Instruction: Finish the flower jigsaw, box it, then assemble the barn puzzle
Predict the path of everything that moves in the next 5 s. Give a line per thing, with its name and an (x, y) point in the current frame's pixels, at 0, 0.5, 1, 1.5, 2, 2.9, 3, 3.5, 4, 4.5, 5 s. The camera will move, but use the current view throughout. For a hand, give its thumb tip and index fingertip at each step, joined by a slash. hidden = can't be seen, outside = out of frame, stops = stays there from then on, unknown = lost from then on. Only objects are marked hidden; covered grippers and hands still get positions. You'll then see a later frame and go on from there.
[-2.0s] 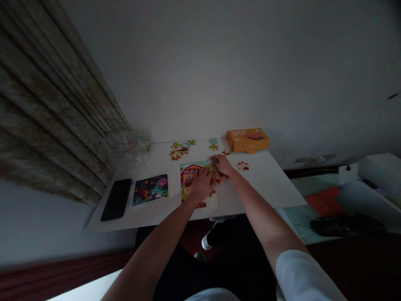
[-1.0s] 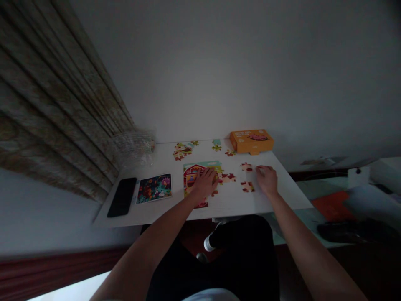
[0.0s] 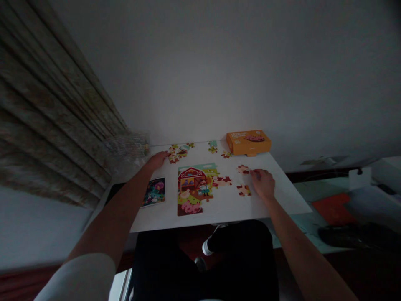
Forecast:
cream and brown cow-patterned puzzle piece: (172, 155) (171, 155) (163, 156) (216, 180) (227, 184) (244, 175) (244, 174) (235, 178) stops
left hand: (167, 157)/(171, 155) (170, 160)/(169, 155) (170, 160)/(165, 161) (219, 186)/(217, 187) (232, 192)/(228, 193) (220, 196)/(225, 188) (224, 195)/(228, 187) (228, 193)/(230, 184) (230, 192)/(232, 180) stops
right hand: (251, 171)/(253, 172) (251, 171)/(253, 172) (252, 170)/(253, 171) (228, 180)/(227, 177) (230, 187)/(230, 181) (246, 177)/(246, 171) (242, 176)/(242, 171) (235, 175)/(234, 175) (240, 180)/(240, 175) (239, 194)/(241, 184) (239, 193)/(237, 185)

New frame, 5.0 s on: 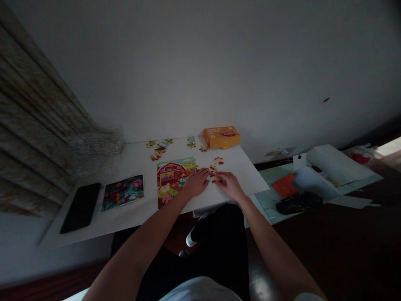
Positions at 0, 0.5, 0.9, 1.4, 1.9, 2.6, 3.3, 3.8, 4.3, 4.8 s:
cream puzzle piece with red-brown spots: (219, 161) (219, 161) (219, 161) (217, 161) (220, 160) (207, 179) (203, 177) (208, 178) stops
left hand: (208, 180)/(211, 173) (208, 180)/(211, 173) (189, 176)/(190, 172) (184, 179)/(184, 172) (183, 179)/(184, 172) (205, 188)/(205, 171) (201, 178)/(199, 172) (205, 177)/(209, 174) (206, 178)/(208, 173) (209, 186)/(213, 180)
right hand: (215, 182)/(214, 175) (212, 183)/(210, 175) (221, 171)/(220, 164) (220, 165)/(220, 155) (219, 166)/(219, 157) (209, 176)/(208, 171) (207, 180)/(206, 176) (215, 174)/(212, 170) stops

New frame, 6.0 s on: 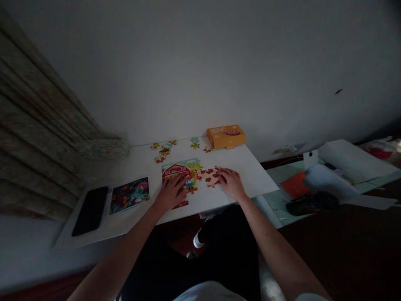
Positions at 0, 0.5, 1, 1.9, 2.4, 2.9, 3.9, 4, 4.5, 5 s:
green, cream and red puzzle piece: (207, 150) (207, 150) (207, 150) (206, 148) (210, 155) (224, 175) (219, 159) stops
left hand: (185, 191)/(188, 180) (161, 162)/(159, 155) (158, 159)/(159, 156) (153, 163)/(153, 160) (153, 163)/(154, 160) (155, 164)/(157, 161) (161, 159)/(159, 154) (160, 157)/(158, 151) (157, 150)/(156, 149) (156, 149)/(151, 145)
right hand: (220, 177)/(216, 173) (217, 177)/(217, 173) (218, 176)/(218, 172) (207, 152)/(205, 147) (209, 155)/(211, 153) (226, 176)/(230, 169) (222, 162)/(223, 157) stops

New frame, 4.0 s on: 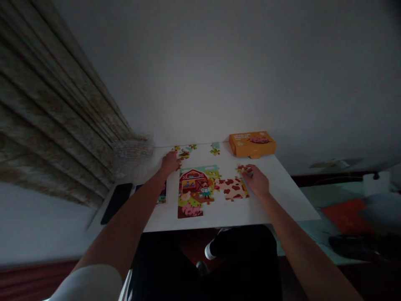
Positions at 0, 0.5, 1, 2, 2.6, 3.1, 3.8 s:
lime green puzzle piece: (177, 149) (176, 150) (172, 149) (215, 192) (217, 194) (216, 194) hidden
left hand: (180, 159)/(178, 154) (178, 152)/(177, 152) (176, 152)/(172, 147) (219, 202)/(216, 198) (210, 206)/(213, 197) (219, 207)/(224, 196) (220, 206)/(226, 199)
right hand: (244, 172)/(246, 167) (243, 171)/(245, 166) (245, 170)/(247, 167) (218, 195)/(219, 190) (223, 192)/(217, 188) (234, 184)/(232, 180) (234, 187)/(231, 180)

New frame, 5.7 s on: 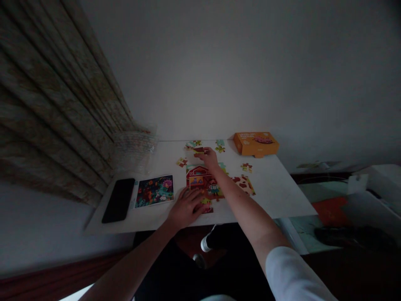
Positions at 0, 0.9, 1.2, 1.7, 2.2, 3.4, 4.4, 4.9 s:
yellow-green, cream and brown puzzle piece: (182, 162) (182, 162) (182, 162) (182, 162) (182, 162) (182, 160) (241, 202) (249, 198)
brown and green puzzle piece: (199, 153) (221, 200) (216, 202) (215, 203) (214, 203) (218, 204) stops
left hand: (206, 207)/(207, 197) (205, 210)/(210, 201) (205, 211)/(209, 206) (204, 210)/(210, 206) (204, 211)/(209, 207) (185, 164)/(181, 156) (243, 210)/(239, 200) (210, 202)/(211, 191)
right hand: (195, 155)/(200, 152) (224, 201)/(222, 199) (220, 201)/(217, 198) (215, 213)/(211, 203) (212, 219)/(208, 206) (248, 182)/(246, 178) (251, 208)/(248, 201) (256, 199)/(253, 194)

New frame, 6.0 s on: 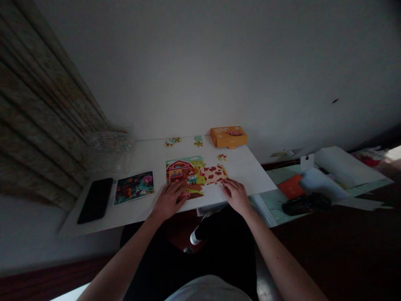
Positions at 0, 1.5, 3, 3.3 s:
green, cream and red puzzle piece: (222, 157) (220, 157) (209, 186) (207, 188)
left hand: (186, 197)/(189, 188) (218, 158)/(218, 157) (196, 196)/(198, 187) (197, 198)/(203, 192)
right hand: (223, 188)/(220, 183) (228, 175)/(227, 173) (210, 189)/(207, 182) (210, 190)/(208, 183)

